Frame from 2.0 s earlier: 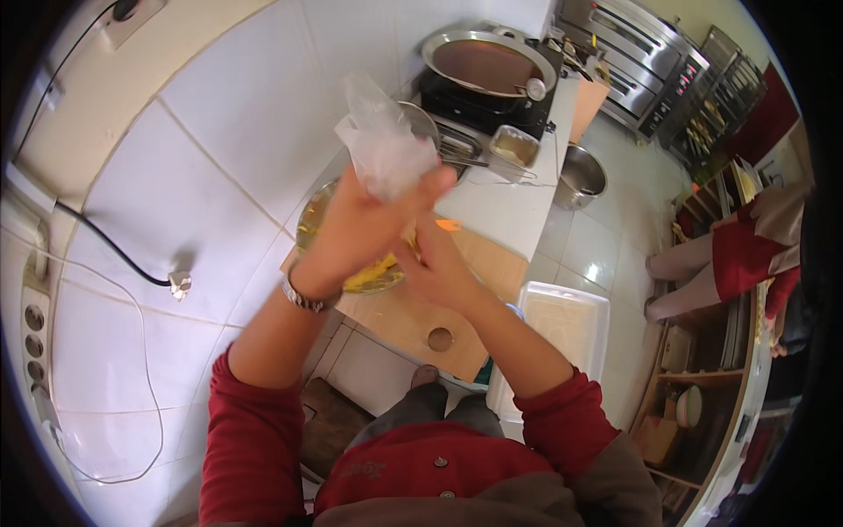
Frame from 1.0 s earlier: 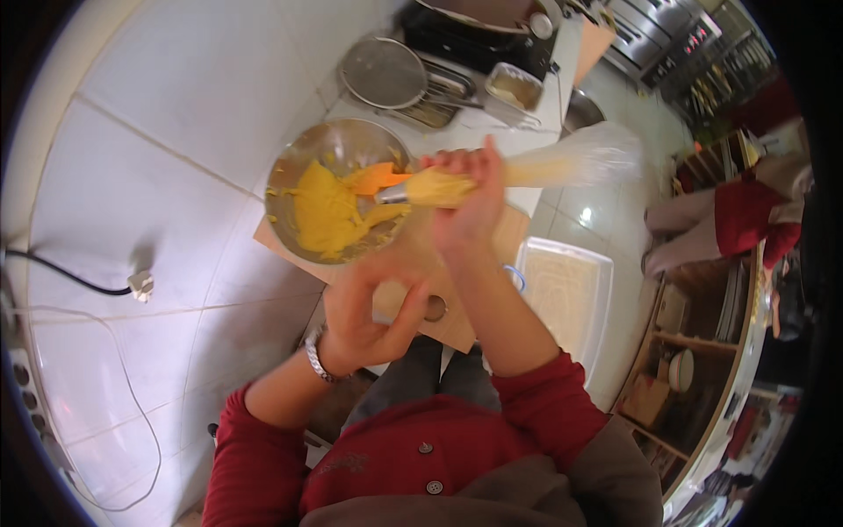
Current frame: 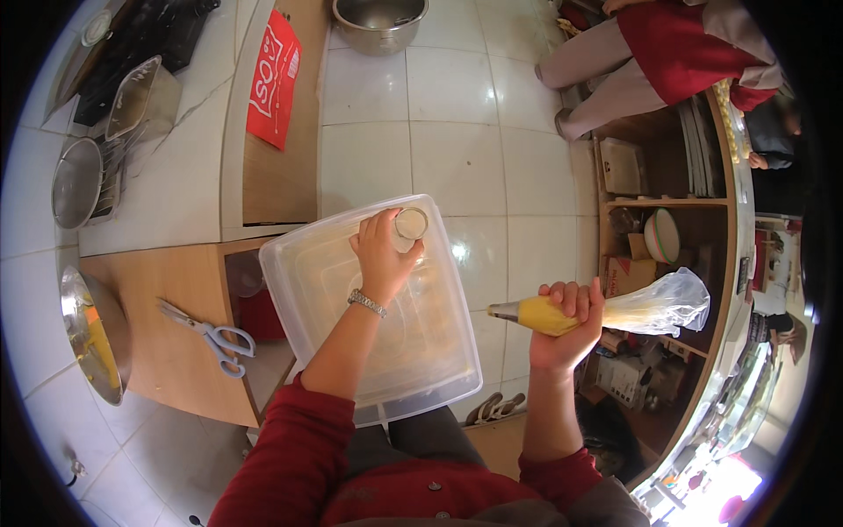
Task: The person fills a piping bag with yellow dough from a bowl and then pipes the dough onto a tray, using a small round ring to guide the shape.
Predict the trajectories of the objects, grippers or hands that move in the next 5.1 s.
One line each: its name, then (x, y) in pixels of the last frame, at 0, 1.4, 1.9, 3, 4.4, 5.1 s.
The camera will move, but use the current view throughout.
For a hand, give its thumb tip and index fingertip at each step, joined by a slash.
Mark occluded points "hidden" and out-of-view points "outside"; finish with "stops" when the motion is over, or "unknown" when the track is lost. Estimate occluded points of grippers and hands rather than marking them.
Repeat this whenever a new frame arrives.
clear piping bag with metal nozzle: (606, 312) (487, 202) (485, 200) (500, 199) (436, 182) (441, 175)
left hand: (418, 243)/(400, 212) (425, 243)/(411, 213) (425, 243)/(411, 213) (423, 243)/(411, 212) (397, 244)/(379, 219) (397, 245)/(381, 218)
right hand: (600, 283)/(585, 317) (447, 182)/(441, 216) (448, 178)/(441, 215) (466, 180)/(460, 211) (385, 185)/(394, 215) (400, 181)/(404, 212)

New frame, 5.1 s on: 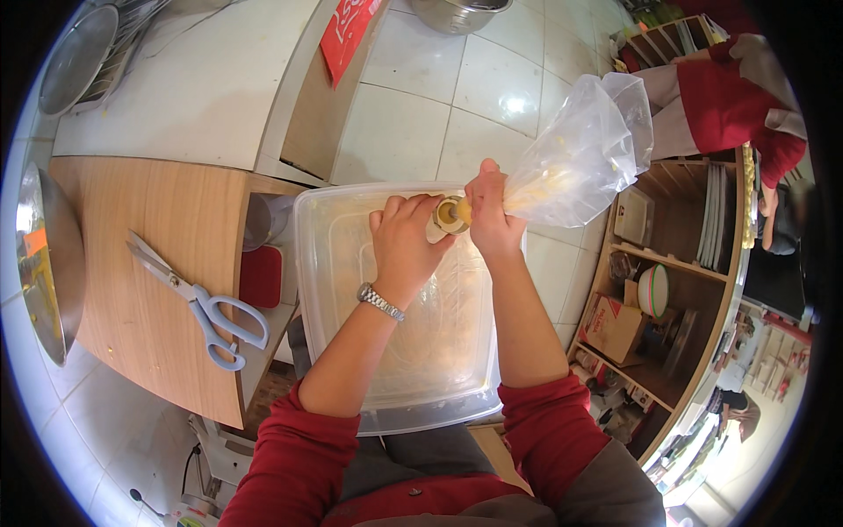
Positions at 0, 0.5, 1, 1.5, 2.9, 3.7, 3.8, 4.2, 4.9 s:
clear piping bag with metal nozzle: (543, 178) (543, 179) (619, 195) (575, 193) (507, 155) (508, 150) (519, 161) (596, 205) (408, 248)
small round metal ring: (450, 215) (435, 215) (419, 214) (416, 212) hidden (420, 211) (421, 211) (385, 218) hidden
right hand: (493, 167)/(487, 204) (494, 167)/(488, 202) (620, 175)/(602, 176) (580, 163)/(542, 179) (444, 160)/(444, 186) (447, 155)/(450, 178) (465, 153)/(466, 179) (593, 180)/(568, 219) (400, 342)/(401, 346)

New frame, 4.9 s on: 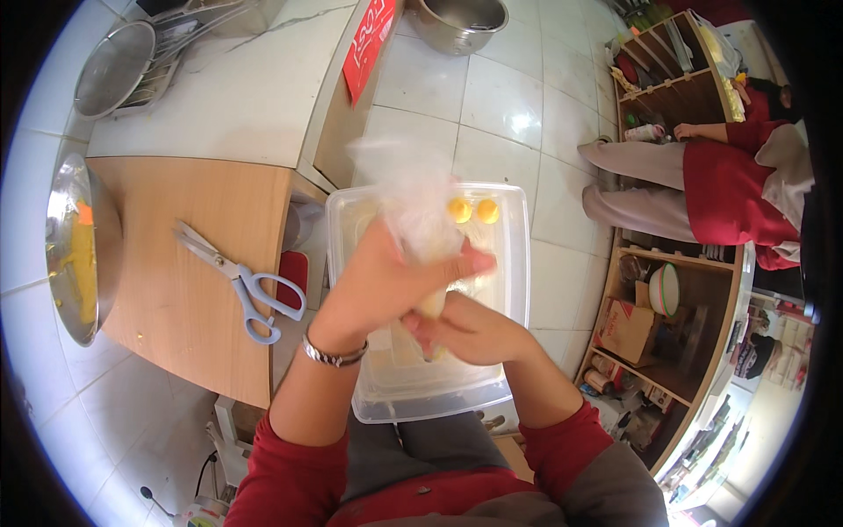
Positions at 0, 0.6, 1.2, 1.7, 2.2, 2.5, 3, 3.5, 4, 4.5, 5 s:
clear piping bag with metal nozzle: (421, 224) (430, 285) (482, 258) (495, 138) (452, 154) (453, 157) (454, 156) (456, 160) (461, 154) (463, 163) (466, 166)
left hand: (463, 236)/(449, 199) (437, 174)/(428, 206) (486, 187)/(456, 127) (392, 300)/(395, 294) (394, 318)/(397, 314) (404, 323)/(403, 317) (411, 259)/(383, 225) (410, 231)/(382, 201) stops
right hand: (417, 307)/(419, 317) (426, 303)/(406, 346) (454, 271)/(442, 314) (447, 143)/(446, 191) (403, 171)/(416, 207) (405, 176)/(412, 206) (406, 174)/(412, 206) (400, 185)/(404, 186) (403, 182)/(408, 187) (408, 175)/(410, 203) (408, 176)/(413, 204)

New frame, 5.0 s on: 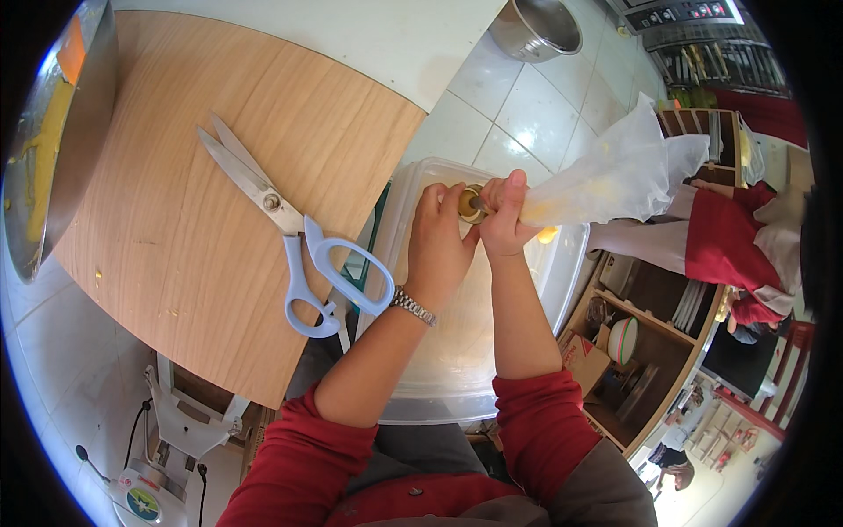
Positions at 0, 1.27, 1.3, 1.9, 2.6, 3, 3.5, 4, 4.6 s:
clear piping bag with metal nozzle: (580, 194) (612, 237) (616, 241) (633, 306) (592, 193) (587, 181) (607, 211) (783, 283) hidden
small round metal ring: hidden (474, 203) (476, 203) (486, 271) stops
right hand: (517, 175)/(506, 205) (612, 218)/(583, 241) (617, 224)/(588, 247) (644, 297)/(625, 316) (541, 176)/(527, 211) (528, 170)/(520, 207) (567, 188)/(550, 216) (792, 307)/(789, 274) unknown

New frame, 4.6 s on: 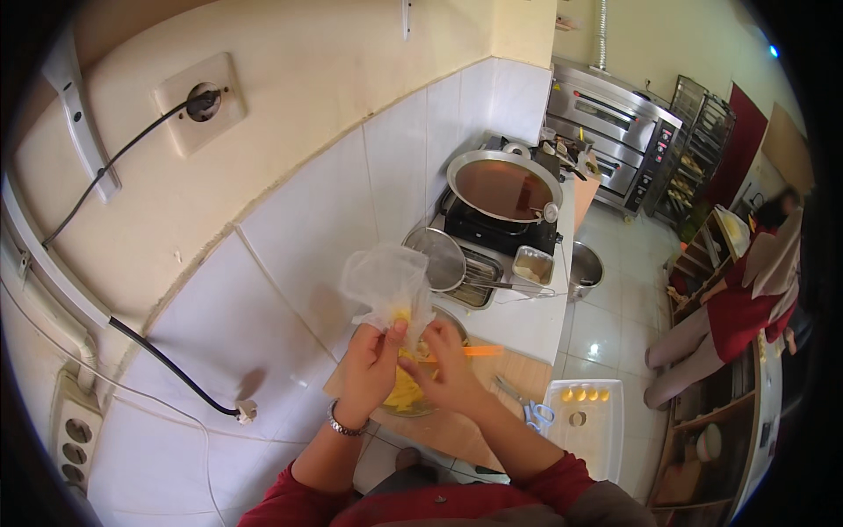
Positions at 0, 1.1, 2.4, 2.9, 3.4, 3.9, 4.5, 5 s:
clear piping bag with metal nozzle: (395, 303) (419, 357) (398, 359) (461, 402) (486, 401) (483, 412) stops
dough-smeared plastic liner bag: hidden hidden (467, 311) (592, 297) (481, 299) (399, 317) (393, 317) (394, 334)
left hand: (406, 332)/(406, 322) (384, 353)/(403, 349) (425, 367)/(424, 330) (477, 413)/(487, 398) (470, 431)/(475, 416) (388, 321)/(388, 321) (364, 323)/(369, 321) (345, 340)/(354, 329)
right hand: (415, 353)/(419, 326) (432, 326)/(418, 329) (444, 348)/(437, 330) (602, 278)/(578, 285) (460, 317)/(452, 312) (402, 327)/(395, 322) (418, 305)/(398, 312) (420, 306)/(404, 305)

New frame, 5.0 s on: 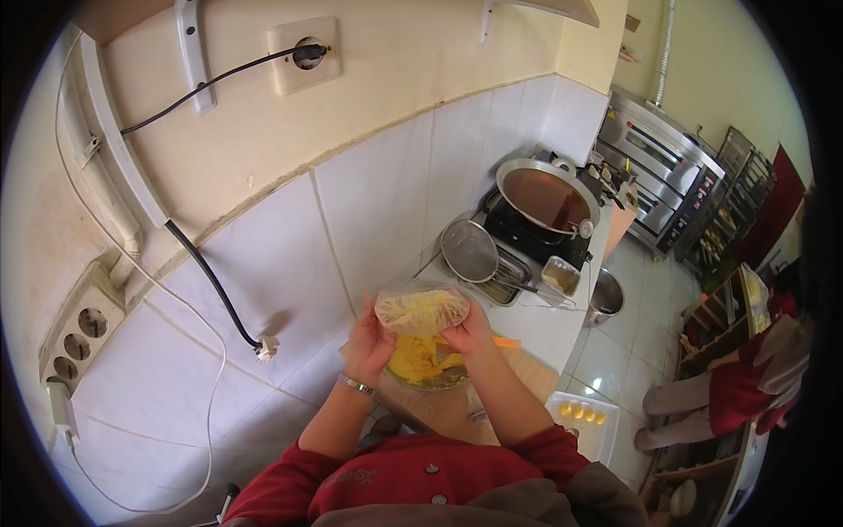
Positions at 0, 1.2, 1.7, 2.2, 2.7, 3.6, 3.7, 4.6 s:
dough-smeared plastic liner bag: (420, 311) (419, 340) (366, 333) (365, 348) (373, 347) (418, 315) stops
orange spatula: (501, 341) (501, 341) (463, 332) (447, 302) (439, 326) (496, 261) (486, 265) (428, 300)
left hand: (372, 307)/(383, 299) (414, 325)/(435, 310) (400, 324)/(396, 327) (392, 347)/(391, 334) (403, 343)/(397, 332) (445, 309)/(441, 306) (452, 304)/(447, 301) (445, 310)/(421, 275)
right hand: (449, 289)/(436, 285) (429, 309)/(413, 313) (488, 341)/(500, 337) (477, 300)/(477, 300) (456, 332)/(460, 326) (531, 272)/(532, 279) (522, 279)/(525, 285) (471, 334)/(471, 332)

